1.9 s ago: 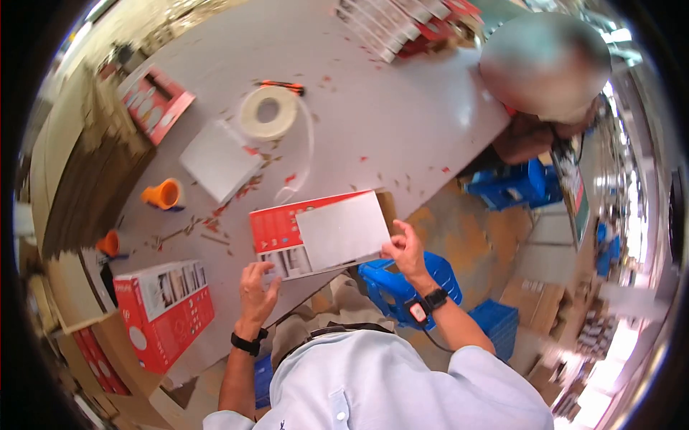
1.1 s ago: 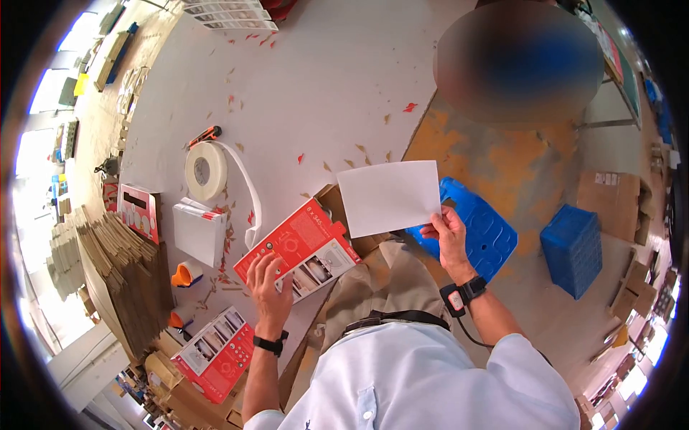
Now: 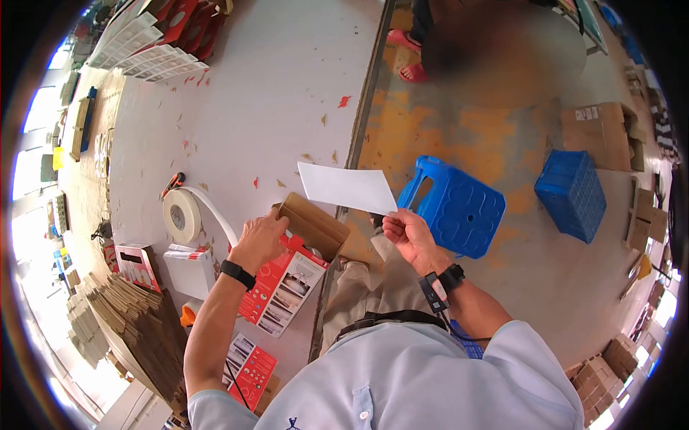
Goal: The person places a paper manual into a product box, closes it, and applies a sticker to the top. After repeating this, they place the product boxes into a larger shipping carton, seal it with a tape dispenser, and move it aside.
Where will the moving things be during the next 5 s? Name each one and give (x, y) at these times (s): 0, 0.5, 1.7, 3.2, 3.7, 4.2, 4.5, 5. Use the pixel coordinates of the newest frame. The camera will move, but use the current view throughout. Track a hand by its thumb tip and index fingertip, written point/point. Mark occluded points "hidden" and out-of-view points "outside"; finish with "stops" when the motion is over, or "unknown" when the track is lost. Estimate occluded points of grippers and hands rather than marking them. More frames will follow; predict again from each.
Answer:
white paper manual: (348, 188) (348, 187) (358, 202) (333, 235) (333, 231) (347, 214) (354, 202) (352, 205)
red product box: (282, 277) (277, 283) (276, 304) (265, 301) (274, 300) (273, 282) stops
left hand: (283, 247)/(280, 229) (283, 248)/(280, 231) (288, 271)/(294, 271) (267, 293)/(256, 271) (272, 270)/(267, 256) (275, 250)/(268, 237) (279, 235)/(284, 217) (276, 230)/(280, 223)
right hand: (393, 212)/(390, 213) (393, 210)/(391, 208) (402, 219)/(399, 219) (375, 234)/(372, 235) (377, 235)/(373, 237) (392, 228)/(387, 229) (400, 218)/(395, 219) (397, 222)/(392, 223)

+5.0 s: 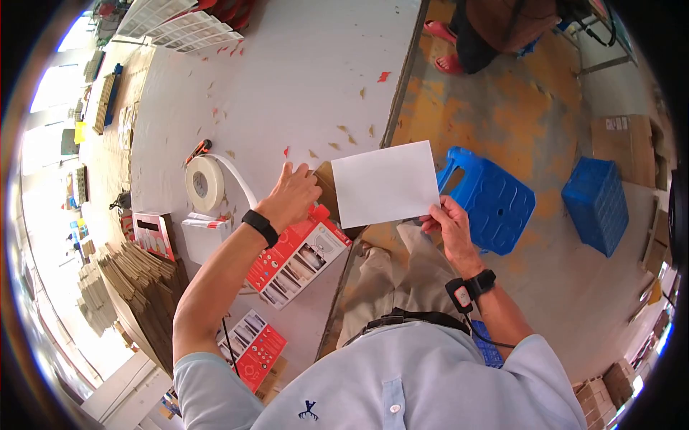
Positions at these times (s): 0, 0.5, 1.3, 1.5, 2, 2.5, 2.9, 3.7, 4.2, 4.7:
white paper manual: (385, 184) (377, 186) (371, 173) (364, 182) (348, 180) (327, 194) (323, 193) (321, 198) (327, 197) (314, 201)
left hand: (303, 203)/(308, 195) (300, 203)/(305, 195) (296, 206)/(300, 195) (294, 205)/(297, 194) (289, 198)/(290, 181) (251, 281)/(233, 281) (273, 290)/(257, 285) stops
right hand: (433, 204)/(427, 205) (424, 204)/(419, 205) (420, 190)/(413, 191) (414, 192)/(408, 193) (396, 178)/(390, 178) (366, 195)/(362, 194) (351, 196)/(350, 187) (335, 208)/(335, 207) (337, 210)/(336, 206) (325, 218)/(325, 213)

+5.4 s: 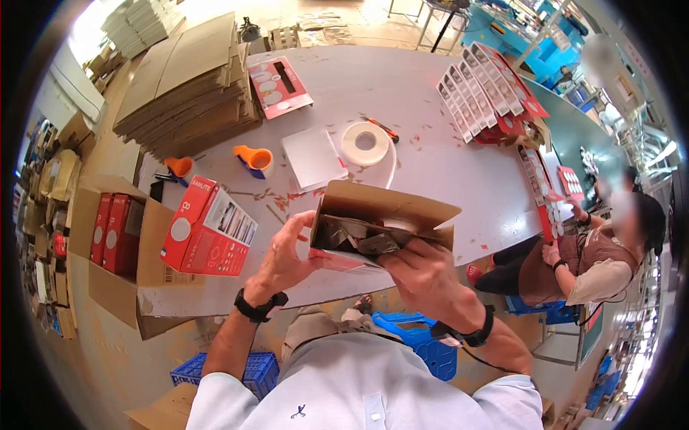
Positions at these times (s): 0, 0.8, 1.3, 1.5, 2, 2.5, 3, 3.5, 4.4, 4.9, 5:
red product box: (379, 231) (336, 233) (352, 217) (353, 221) (352, 221) (330, 228) (321, 229) (318, 225) (315, 227) (315, 222) (316, 221)
left hand: (329, 262)/(319, 213) (307, 271)/(294, 235) (308, 262)/(291, 215) (323, 253)/(303, 207) (324, 249)/(309, 217) (296, 254)/(285, 213) (268, 246)/(259, 207) (268, 214)/(260, 203) (269, 215)/(256, 214) (270, 207)/(260, 212) (270, 205)/(261, 211)
right hand: (395, 271)/(386, 262) (344, 268)/(341, 249) (332, 255)/(325, 233) (337, 254)/(329, 231) (327, 253)/(322, 237) (343, 252)/(363, 224) (356, 230)/(376, 193) (368, 226)/(371, 198) (364, 210)/(374, 193) (362, 184)/(366, 173) (363, 185)/(368, 177)

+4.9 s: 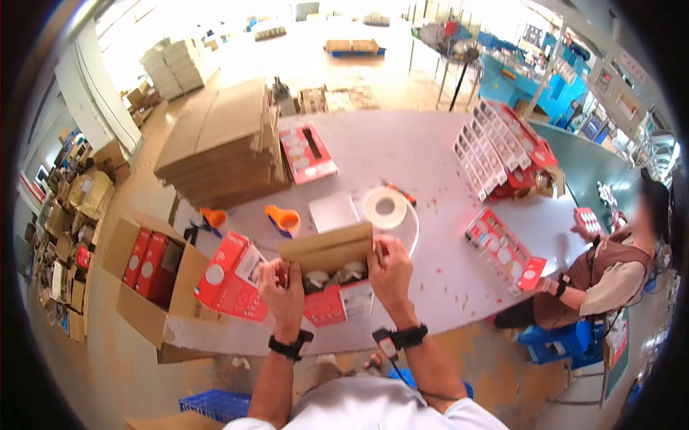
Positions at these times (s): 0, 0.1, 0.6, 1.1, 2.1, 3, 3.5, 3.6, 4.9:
red product box: (333, 279) (334, 279) (336, 285) (337, 297) (339, 297) (346, 298) stops
left hand: (294, 265)/(286, 268) (295, 263)/(287, 267) (307, 282)/(296, 268) (303, 323)/(305, 298) (299, 314)/(298, 306) (332, 304)/(319, 276) stops
right hand: (372, 249)/(376, 240) (373, 250)/(377, 243) (368, 279)/(369, 256) (370, 311)/(362, 297) (372, 316)/(368, 295) (365, 310)/(363, 277) (352, 274)/(338, 259) (350, 275)/(340, 263) (403, 288)/(395, 262)

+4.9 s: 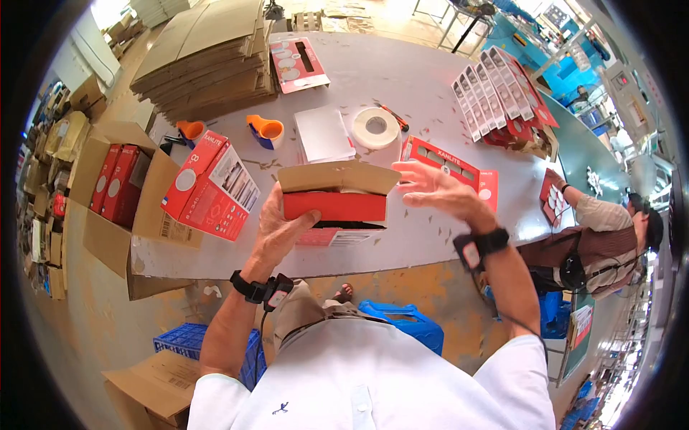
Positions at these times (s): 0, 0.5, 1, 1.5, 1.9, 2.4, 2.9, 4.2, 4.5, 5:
red product box: (335, 207) (337, 211) (335, 211) (333, 212) (335, 221) (335, 219) (335, 216) (350, 220) stops
left hand: (318, 212)/(306, 183) (317, 222)/(311, 187) (309, 224)/(304, 191) (308, 219)/(309, 207) (319, 243)/(310, 208) (308, 241)/(306, 204) (303, 225)/(304, 195) (345, 245)/(352, 211) (343, 248)/(351, 213) (347, 241)/(353, 212)
right hand: (400, 202)/(392, 174) (354, 225)/(357, 187) (364, 229)/(366, 191) (366, 230)/(363, 213) (367, 245)/(358, 225) (362, 247)/(364, 213) (362, 237)/(362, 212) (362, 245)/(367, 241) (363, 240)/(374, 236) (365, 248)/(365, 240)

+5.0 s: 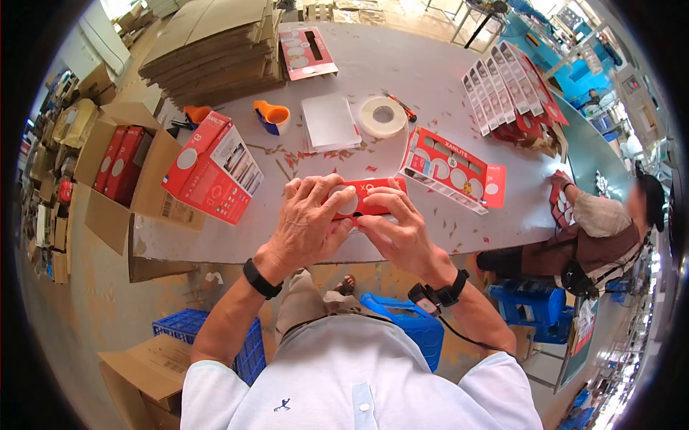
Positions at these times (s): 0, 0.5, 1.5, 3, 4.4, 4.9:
left hand: (344, 223)/(351, 193) (345, 229)/(352, 192) (358, 225)/(353, 191) (351, 221)/(352, 192) (353, 213)/(347, 177) (365, 219)/(356, 176)
right hand: (362, 231)/(362, 222) (367, 227)/(361, 222) (369, 224)/(371, 206) (370, 225)/(365, 213) (369, 222)/(355, 171) (361, 219)/(367, 168)

